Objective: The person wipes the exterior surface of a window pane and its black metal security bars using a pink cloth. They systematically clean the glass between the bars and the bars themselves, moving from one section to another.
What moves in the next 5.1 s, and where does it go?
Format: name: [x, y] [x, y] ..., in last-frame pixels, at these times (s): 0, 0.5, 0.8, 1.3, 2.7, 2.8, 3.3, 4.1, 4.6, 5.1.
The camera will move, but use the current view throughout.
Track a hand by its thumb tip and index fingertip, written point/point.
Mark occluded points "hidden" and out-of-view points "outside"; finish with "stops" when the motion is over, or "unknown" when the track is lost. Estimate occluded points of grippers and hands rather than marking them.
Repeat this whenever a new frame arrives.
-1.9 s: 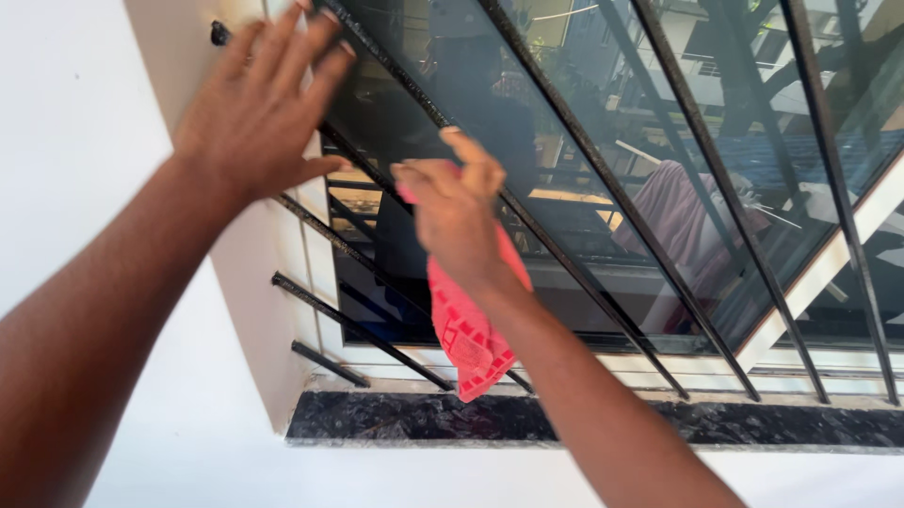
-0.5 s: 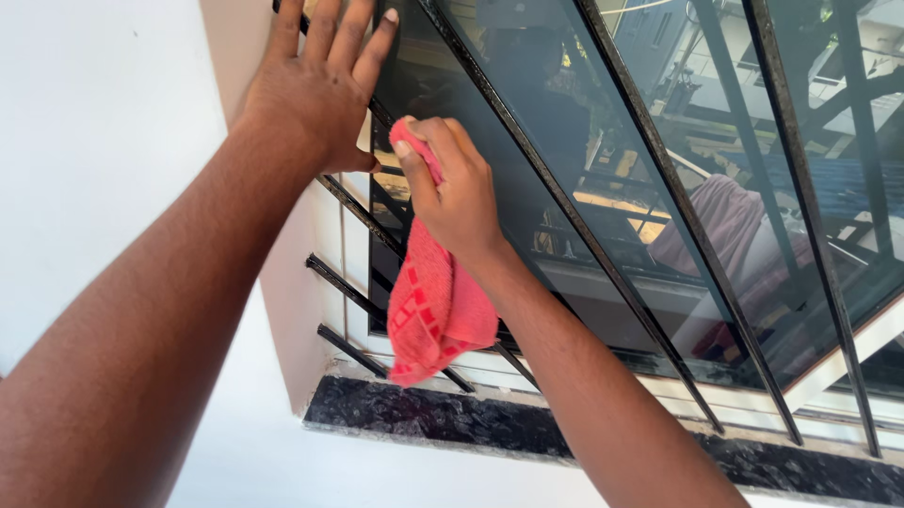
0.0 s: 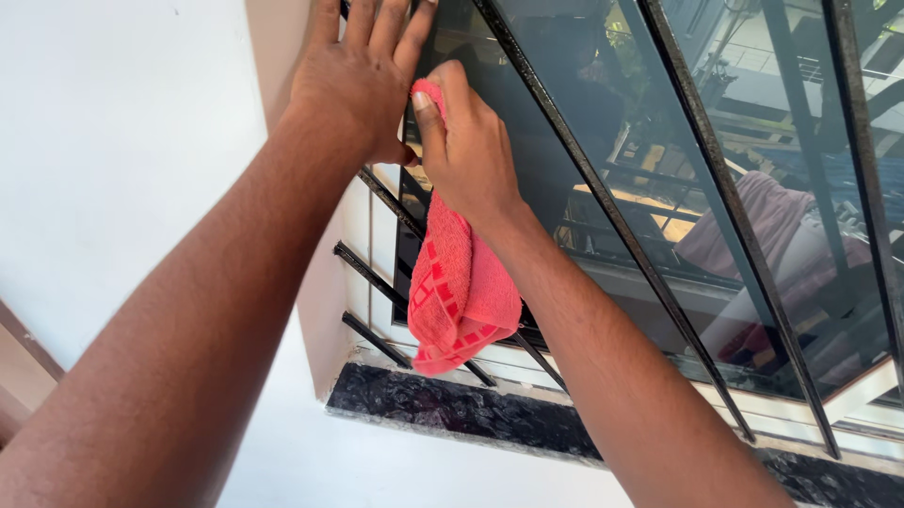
pink cloth: [459, 279] [472, 289] [475, 296] [483, 311] [505, 339] [505, 336] [512, 349] [528, 365] [498, 344] [497, 334]
left hand: [405, 164]/outside [398, 156]/outside [421, 180]/[460, 75] [450, 174]/[447, 155] [478, 189]/[436, 165] [471, 191]/[432, 166] [458, 179]/[443, 171] [457, 167]/[443, 161] [458, 171]/[439, 166] [468, 186]/[450, 165]
right hand: [421, 92]/[432, 86] [446, 120]/[461, 116] [449, 162]/[471, 126] [471, 173]/[491, 163] [497, 205]/[520, 203] [492, 197]/[514, 189] [509, 222]/[521, 209] [530, 241]/[545, 240] [495, 202]/[510, 198] [483, 187]/[500, 185]

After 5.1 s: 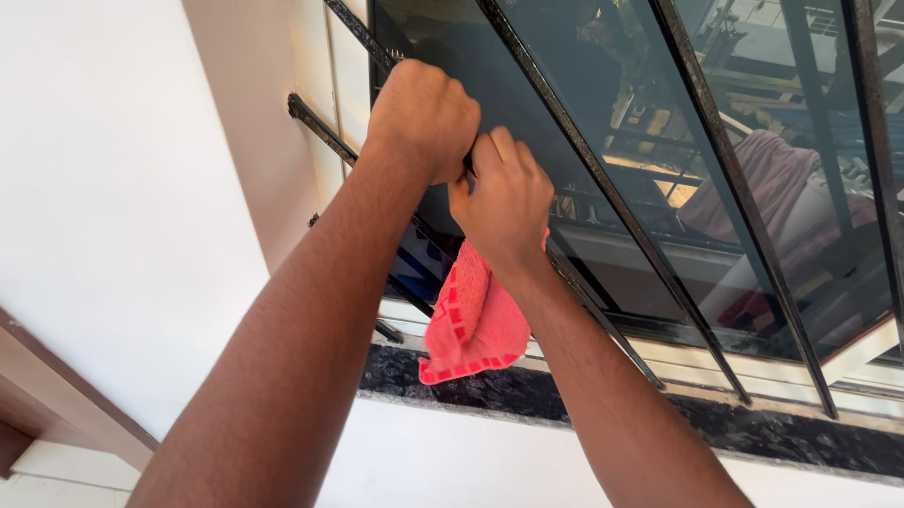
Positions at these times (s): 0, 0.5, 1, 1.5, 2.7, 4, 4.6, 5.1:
pink cloth: [477, 310] [501, 322] [521, 348] [477, 318] [523, 358] [496, 325] [524, 369] [502, 350]
left hand: [446, 166]/[427, 145] [436, 146]/[422, 141] [430, 146]/[415, 145] [435, 147]/[426, 146] [432, 120]/[417, 143] [436, 152]/[415, 146] [423, 140]/[409, 156] [421, 140]/[409, 151]
right hand: [460, 166]/[476, 164] [477, 183]/[493, 182] [512, 228]/[526, 233] [456, 173]/[476, 174] [528, 239]/[541, 247] [458, 179]/[481, 177] [531, 251]/[545, 257] [506, 221]/[519, 226]

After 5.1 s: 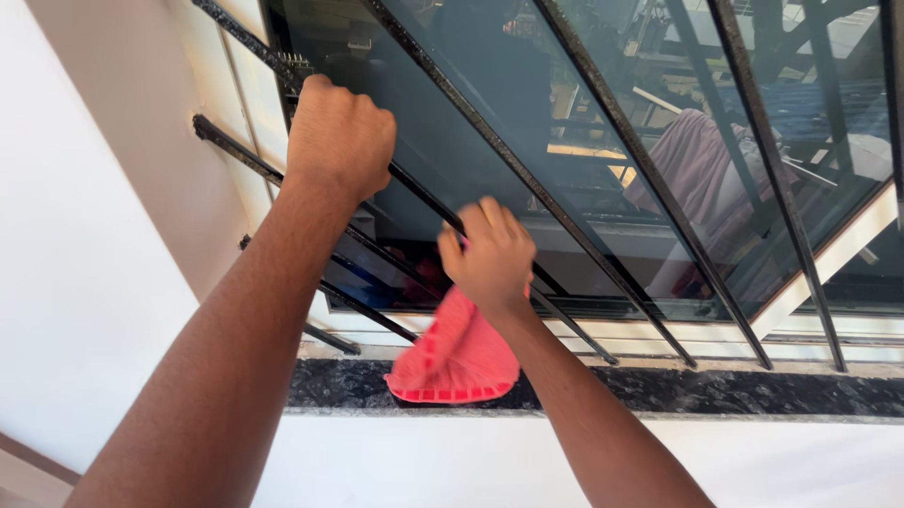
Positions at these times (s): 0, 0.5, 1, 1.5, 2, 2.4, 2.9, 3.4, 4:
pink cloth: [460, 347] [485, 371] [514, 372] [529, 366] [523, 369] [543, 387] [545, 390] [531, 355] [533, 326]
left hand: [357, 154]/[346, 167] [483, 270]/[438, 231] [542, 288]/[488, 263] [547, 290]/[497, 265] [547, 292]/[498, 268] [546, 292]/[494, 270] [542, 293]/[491, 268] [533, 291]/[495, 267] [503, 273]/[493, 267]
right hand: [450, 223]/[462, 227] [516, 278]/[527, 279] [590, 339]/[620, 313] [617, 353]/[627, 325] [610, 355]/[616, 332] [614, 346]/[604, 320] [613, 327]/[611, 306] [551, 268]/[548, 254] [557, 222]/[544, 202]

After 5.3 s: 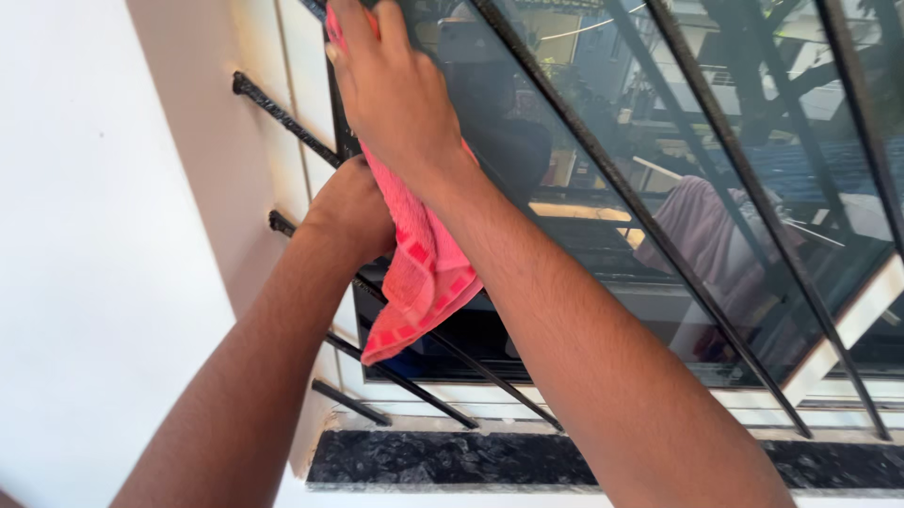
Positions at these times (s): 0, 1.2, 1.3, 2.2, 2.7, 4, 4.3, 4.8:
pink cloth: [421, 247] [474, 305] [494, 322] [512, 345] [515, 344] [537, 367] [561, 391] [546, 376]
left hand: [406, 214]/[411, 198] [435, 262]/[365, 218] [440, 263]/[364, 220] [438, 264]/[364, 220] [438, 261]/[362, 221] [434, 247]/[415, 230] [480, 284]/[469, 287] [524, 319]/[475, 288]
right hand: [333, 53]/[339, 1] [452, 165]/[476, 156] [478, 191]/[500, 184] [501, 221]/[525, 228] [493, 213]/[515, 213] [539, 245]/[556, 247] [567, 265]/[579, 260] [549, 249]/[566, 252]

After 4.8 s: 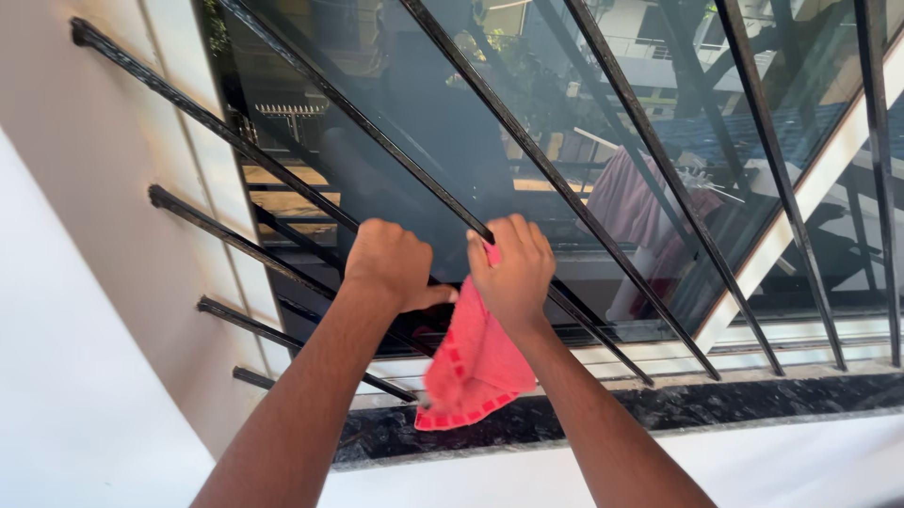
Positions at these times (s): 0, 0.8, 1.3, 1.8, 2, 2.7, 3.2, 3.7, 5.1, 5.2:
pink cloth: [475, 356] [476, 368] [527, 390] [532, 388] [540, 399] [552, 404] [563, 401] [492, 409] [507, 350] [504, 348]
left hand: [453, 302]/[406, 275] [457, 307]/[414, 279] [472, 316]/[427, 287] [476, 318]/[427, 289] [479, 320]/[425, 295] [480, 320]/[430, 295] [481, 319]/[431, 297] [481, 319]/[434, 295] [435, 282]/[430, 282] [425, 268]/[423, 273]
right hand: [473, 234]/[489, 236] [483, 240]/[503, 248] [531, 275]/[549, 284] [540, 281]/[555, 288] [572, 308]/[592, 319] [609, 353]/[620, 348] [638, 373]/[656, 356] [563, 356]/[560, 328] [454, 282]/[454, 224] [456, 267]/[442, 216]

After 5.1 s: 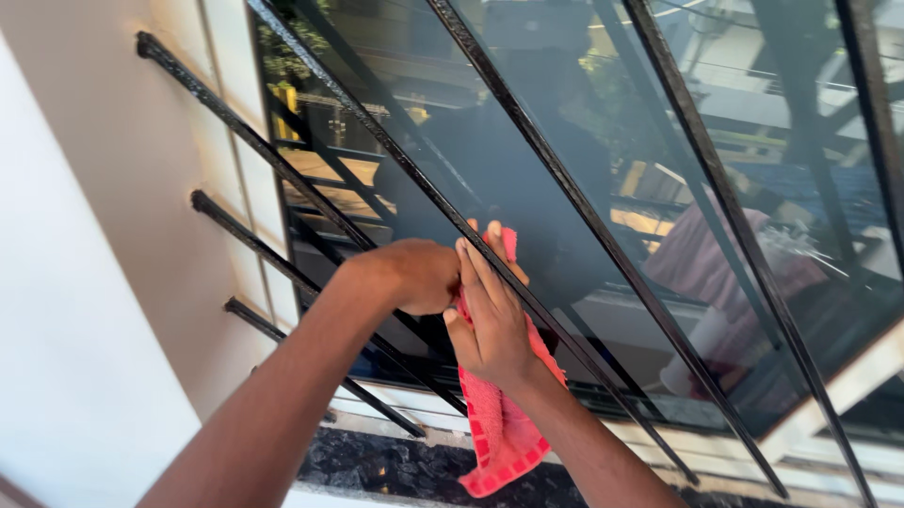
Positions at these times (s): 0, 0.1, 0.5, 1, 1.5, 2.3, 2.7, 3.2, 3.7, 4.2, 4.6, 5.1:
pink cloth: [501, 395] [499, 392] [452, 349] [432, 344] [383, 328] [372, 311] [361, 284] [349, 285] [379, 347] [458, 321] [483, 337] [421, 263]
left hand: [442, 302]/[439, 300] [433, 285]/[431, 290] [364, 234]/[366, 181] [346, 202]/[334, 187] [319, 175]/[281, 195] [295, 164]/[280, 178] [293, 168]/[287, 151] [294, 165]/[294, 129] [299, 197]/[289, 203] [328, 204]/[260, 211] [345, 202]/[268, 219] [351, 203]/[275, 220]
right hand: [457, 306]/[466, 244] [462, 290]/[453, 233] [374, 237]/[368, 222] [339, 301]/[357, 231] [296, 251]/[315, 195] [334, 226]/[324, 187] [335, 166]/[340, 114] [316, 182]/[318, 116] [350, 267]/[345, 255] [439, 227]/[410, 199] [448, 233]/[419, 220] [374, 133]/[335, 114]

